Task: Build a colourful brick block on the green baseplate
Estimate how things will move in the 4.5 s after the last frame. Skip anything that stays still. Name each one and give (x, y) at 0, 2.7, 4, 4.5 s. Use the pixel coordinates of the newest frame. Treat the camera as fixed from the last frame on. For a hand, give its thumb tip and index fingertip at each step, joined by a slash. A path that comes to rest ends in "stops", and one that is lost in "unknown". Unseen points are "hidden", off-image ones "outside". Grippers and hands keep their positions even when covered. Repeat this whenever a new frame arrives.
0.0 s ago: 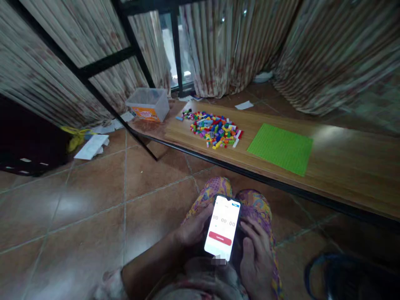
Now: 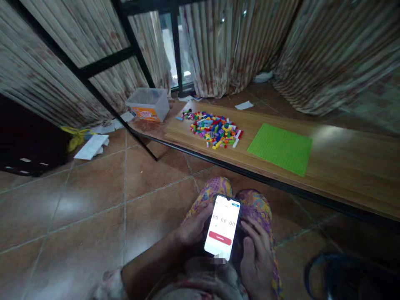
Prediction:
smartphone: (222, 227) hidden outside hidden
green baseplate: (281, 148) (286, 140) (274, 146) (272, 148)
left hand: (215, 205)/(231, 208) (328, 148)/(319, 143) (287, 152)/(278, 139) (227, 122)/(228, 114)

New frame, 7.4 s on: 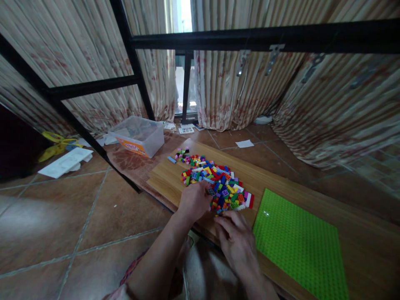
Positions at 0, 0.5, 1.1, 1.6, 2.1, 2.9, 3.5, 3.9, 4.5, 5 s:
grey brick: hidden hidden (240, 205) (264, 209) (264, 210) (303, 224) (308, 229) stops
yellow brick: hidden hidden hidden (230, 214) (230, 214) (280, 219) (293, 226) (292, 224) stops
left hand: (209, 197)/(211, 192) (210, 192)/(210, 190) (239, 196)/(233, 208) (215, 188)/(216, 189) (232, 218)/(233, 213) (278, 219)/(279, 220) (286, 220)/(292, 221) (288, 224)/(294, 224) (286, 222)/(291, 225) (284, 221)/(290, 225)
right hand: (222, 223)/(214, 220) (227, 218)/(220, 214) (245, 217)/(248, 203) (269, 218)/(264, 207) (270, 218)/(264, 208) (310, 230)/(299, 221) (318, 236)/(305, 226) stops

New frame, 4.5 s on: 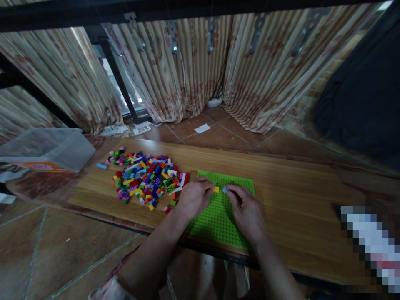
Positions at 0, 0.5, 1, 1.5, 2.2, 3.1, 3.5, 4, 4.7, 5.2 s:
left hand: (212, 190)/(217, 192) (211, 190)/(216, 191) (211, 189)/(216, 191) (211, 190)/(215, 192) (212, 189)/(217, 191) (211, 187)/(214, 189) (211, 187)/(216, 185) (211, 191)/(223, 191) (218, 198)/(221, 193) (213, 198)/(220, 189)
right hand: (229, 192)/(225, 188) (229, 193)/(225, 189) (229, 192)/(225, 189) (229, 193)/(224, 188) (228, 198)/(215, 188) (228, 192)/(224, 185) (227, 192)/(220, 189) (226, 191)/(219, 189) (227, 191)/(218, 189) (243, 185)/(235, 180)

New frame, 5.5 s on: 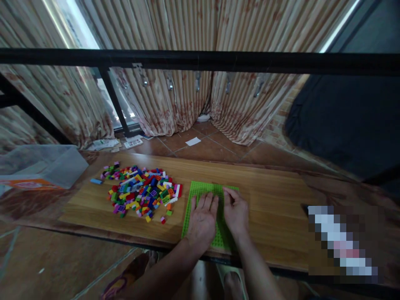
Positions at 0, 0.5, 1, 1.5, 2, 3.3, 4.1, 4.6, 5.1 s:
narrow white brick: hidden hidden hidden hidden hidden hidden (194, 191) (198, 196) (202, 196)
left hand: (212, 211)/(216, 199) (218, 214)/(217, 200) (212, 214)/(213, 197) (146, 187)/(154, 179) (153, 186)/(161, 180) (164, 185)/(169, 182) (193, 190)/(197, 186) (197, 192)/(202, 190) (205, 192)/(209, 195)
right hand: (227, 192)/(221, 189) (222, 193)/(218, 191) (214, 194)/(212, 191) (184, 208)/(180, 204) (183, 214)/(180, 210) (177, 203)/(174, 202) (197, 197)/(196, 190) (225, 192)/(222, 189) (227, 193)/(224, 190)

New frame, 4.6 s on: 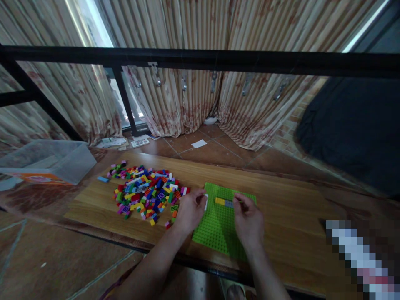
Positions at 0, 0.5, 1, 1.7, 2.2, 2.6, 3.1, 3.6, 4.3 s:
narrow white brick: (206, 202) (210, 201) (215, 203) stops
left hand: (205, 197)/(210, 195) (213, 197)/(217, 201) (213, 199)/(218, 200) (213, 201)/(218, 202) (213, 201)/(218, 203) (214, 206)/(217, 202) (215, 207)/(217, 200) (205, 201)/(211, 195) (205, 203)/(211, 199)
right hand: (235, 199)/(232, 196) (236, 201)/(232, 197) (236, 203)/(231, 199) (234, 204)/(228, 203) (234, 204)/(228, 203) (234, 204)/(228, 203) (234, 205)/(228, 203) (243, 200)/(239, 198) (214, 207)/(213, 199)

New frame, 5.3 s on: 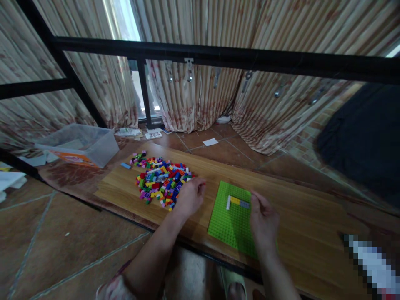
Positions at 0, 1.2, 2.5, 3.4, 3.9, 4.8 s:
red and white brick piece: hidden (202, 189) (227, 200) (221, 202) (200, 196) hidden
left hand: (202, 186)/(208, 183) (199, 196)/(208, 182) (235, 200)/(229, 204) (206, 195)/(208, 198) (182, 182)/(185, 179) (204, 194)/(213, 189)
right hand: (255, 198)/(250, 192) (231, 197)/(228, 195) (230, 203)/(228, 202) (223, 201)/(221, 201) (202, 200)/(201, 197) (207, 195)/(212, 188)

